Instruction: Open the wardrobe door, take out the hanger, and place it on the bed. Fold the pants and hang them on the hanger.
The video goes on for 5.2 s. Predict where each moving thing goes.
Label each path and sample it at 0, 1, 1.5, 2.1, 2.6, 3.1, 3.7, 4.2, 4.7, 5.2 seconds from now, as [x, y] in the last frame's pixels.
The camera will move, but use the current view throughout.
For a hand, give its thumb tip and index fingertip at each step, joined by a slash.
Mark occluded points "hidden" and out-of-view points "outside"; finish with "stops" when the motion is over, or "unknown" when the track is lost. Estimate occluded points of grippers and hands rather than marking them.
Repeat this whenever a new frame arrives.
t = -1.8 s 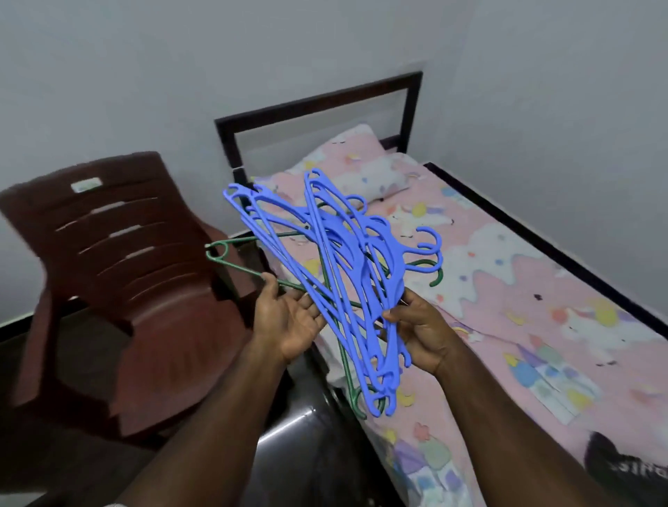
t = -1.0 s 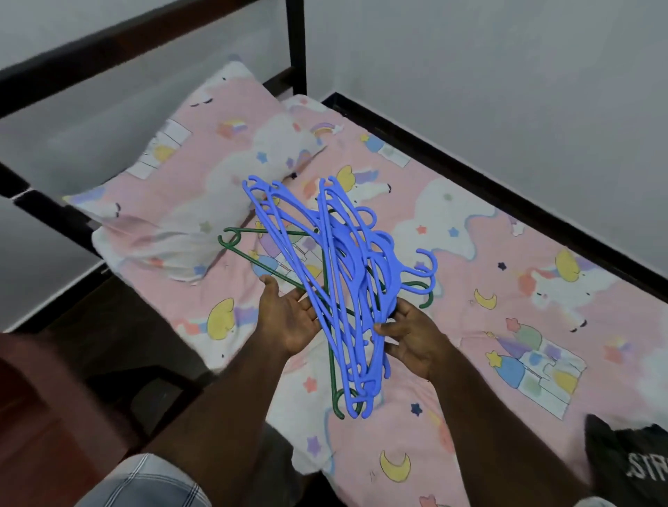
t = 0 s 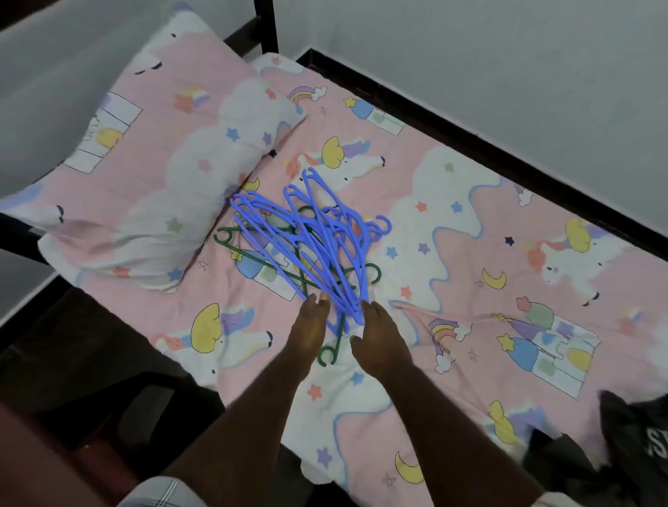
pile of olive and black clothes: [616, 455] [616, 455] outside [573, 490] [622, 470] [599, 463] outside stops
left hand: [329, 285]/[323, 290] outside/[620, 443] outside outside outside outside outside outside outside outside
right hand: [355, 337]/[365, 302] outside outside outside outside outside outside outside outside outside

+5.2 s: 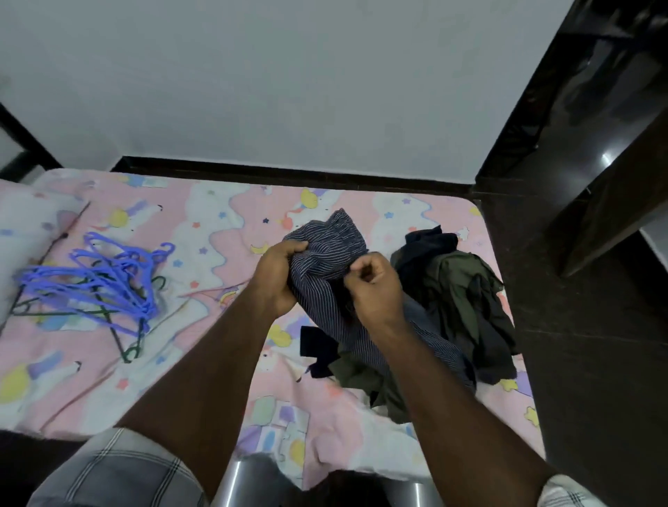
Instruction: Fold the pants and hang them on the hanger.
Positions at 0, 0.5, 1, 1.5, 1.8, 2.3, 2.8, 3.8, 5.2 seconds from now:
navy striped pants: [344, 303] [292, 370] [292, 370] [298, 369] [297, 375] [288, 372] [271, 378] [249, 321] outside
left hand: [305, 248]/[320, 240] [175, 259]/[152, 236] [212, 327]/[199, 303] [242, 339]/[251, 314] [243, 346]/[250, 335] [194, 360]/[203, 356] [166, 408]/[184, 397] [110, 306]/[122, 301] outside
right hand: [346, 281]/[349, 269] [246, 322]/[254, 261] [281, 321]/[288, 298] [282, 311]/[282, 306] [270, 326]/[276, 314] [276, 331]/[281, 332] [263, 332]/[260, 330] [251, 219]/[253, 221] outside

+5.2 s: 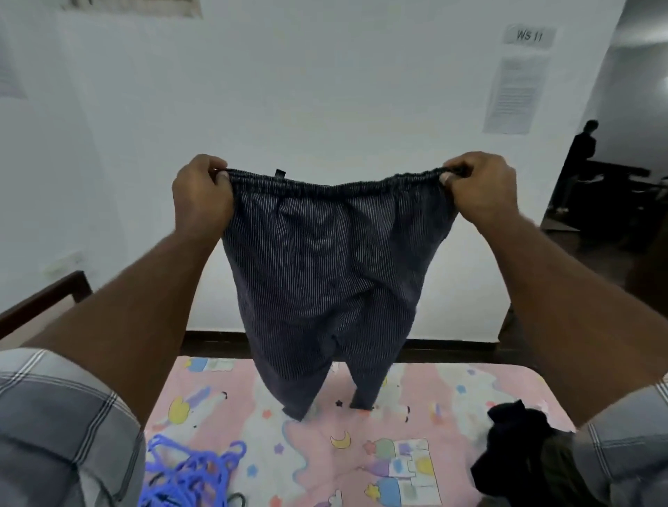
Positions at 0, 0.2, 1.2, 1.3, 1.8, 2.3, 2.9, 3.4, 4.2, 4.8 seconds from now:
navy striped pants: [332, 277] [346, 286] [370, 315] [368, 335] [363, 345] [354, 361] [356, 358] [362, 345] [391, 263] [363, 302]
left hand: [216, 173]/[221, 165] [227, 172]/[229, 162] [252, 223]/[254, 215] [270, 233]/[269, 228] [321, 230]/[319, 223] [350, 230]/[347, 221] [349, 228]/[345, 218] [341, 219]/[349, 208] [305, 129]/[310, 117] [304, 146]/[309, 133]
right hand: [444, 173]/[444, 164] [451, 172]/[455, 162] [468, 208]/[473, 203] [449, 228]/[458, 227] [394, 232]/[399, 227] [363, 226]/[366, 220] [363, 239]/[355, 223] [422, 241]/[411, 249] [409, 113]/[416, 88] [412, 140]/[418, 123]

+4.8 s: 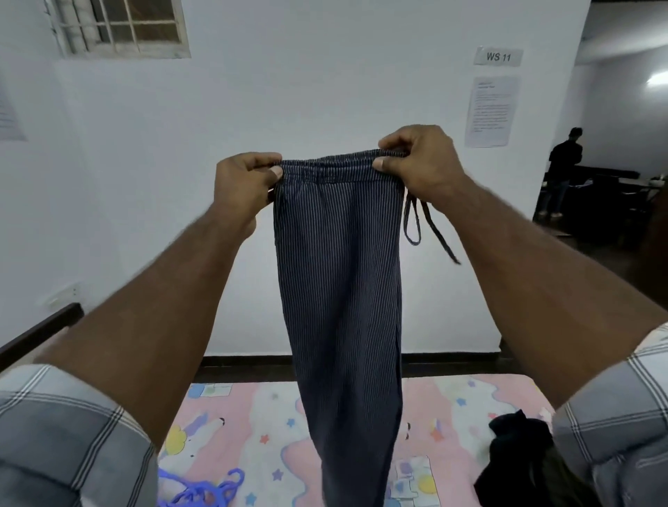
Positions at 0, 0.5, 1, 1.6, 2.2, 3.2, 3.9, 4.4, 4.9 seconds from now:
navy striped pants: [342, 319] [334, 333] [328, 411] [333, 402] [335, 274] outside outside stops
left hand: [276, 176]/[281, 164] [260, 192]/[265, 183] [265, 297]/[276, 293] [295, 286]/[299, 280] [266, 205]/[269, 194] outside outside outside [328, 458]/[322, 452]
right hand: [374, 165]/[379, 150] [351, 190]/[359, 176] [348, 302]/[351, 296] [350, 287]/[353, 279] [351, 197]/[356, 180] outside outside outside [368, 479]/[374, 467]

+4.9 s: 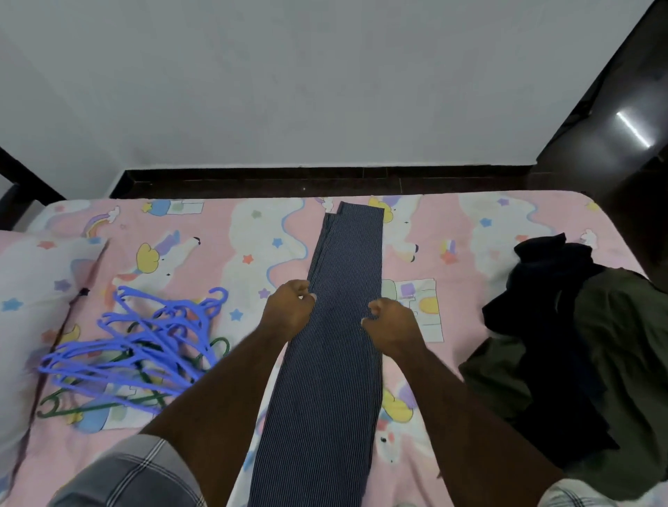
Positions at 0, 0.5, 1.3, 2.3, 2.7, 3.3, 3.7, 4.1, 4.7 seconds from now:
navy striped pants: [329, 366] [329, 366] [329, 366] [328, 385] [323, 389] [320, 392] [327, 362] [339, 330] [342, 298]
left hand: [312, 295]/[305, 285] [317, 298]/[319, 300] outside/[268, 470] outside outside outside [240, 434]/[250, 437] [294, 307]/[304, 308] [316, 226]/[323, 228]
right hand: [364, 318]/[372, 303] [371, 300]/[377, 293] outside/[337, 480] outside outside outside [363, 443]/[367, 448] [383, 317]/[386, 321] [384, 229]/[388, 234]

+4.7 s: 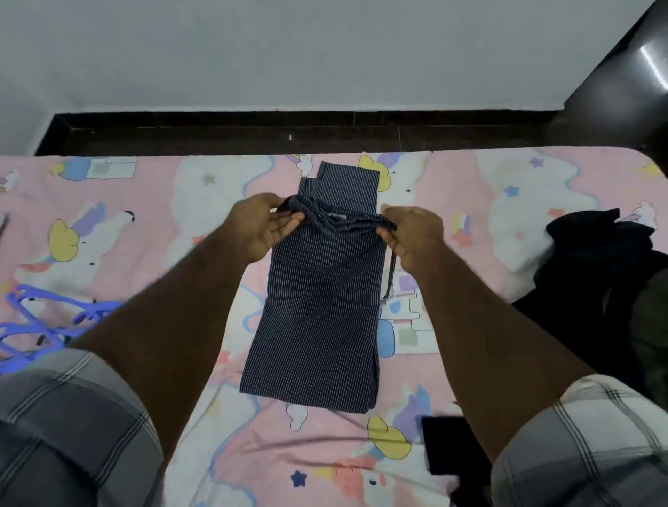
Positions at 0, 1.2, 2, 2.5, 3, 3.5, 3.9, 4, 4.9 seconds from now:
navy striped pants: [322, 298] [323, 265] [323, 265] [323, 265] [323, 265] [322, 267] [322, 271] [321, 274] [295, 405]
left hand: [281, 204]/[291, 206] [238, 296]/[254, 314] [263, 228]/[268, 232] [217, 300]/[238, 305] [227, 371]/[266, 364] [248, 339]/[259, 350] [253, 356]/[253, 349] [248, 361]/[248, 354] [224, 500]/[206, 465]
right hand: [381, 208]/[385, 215] [392, 324]/[384, 324] [371, 251]/[382, 248] [397, 310]/[392, 306] [391, 393]/[361, 384] [372, 360]/[370, 367] [368, 378]/[371, 370] [369, 381]/[373, 372] outside/[358, 470]

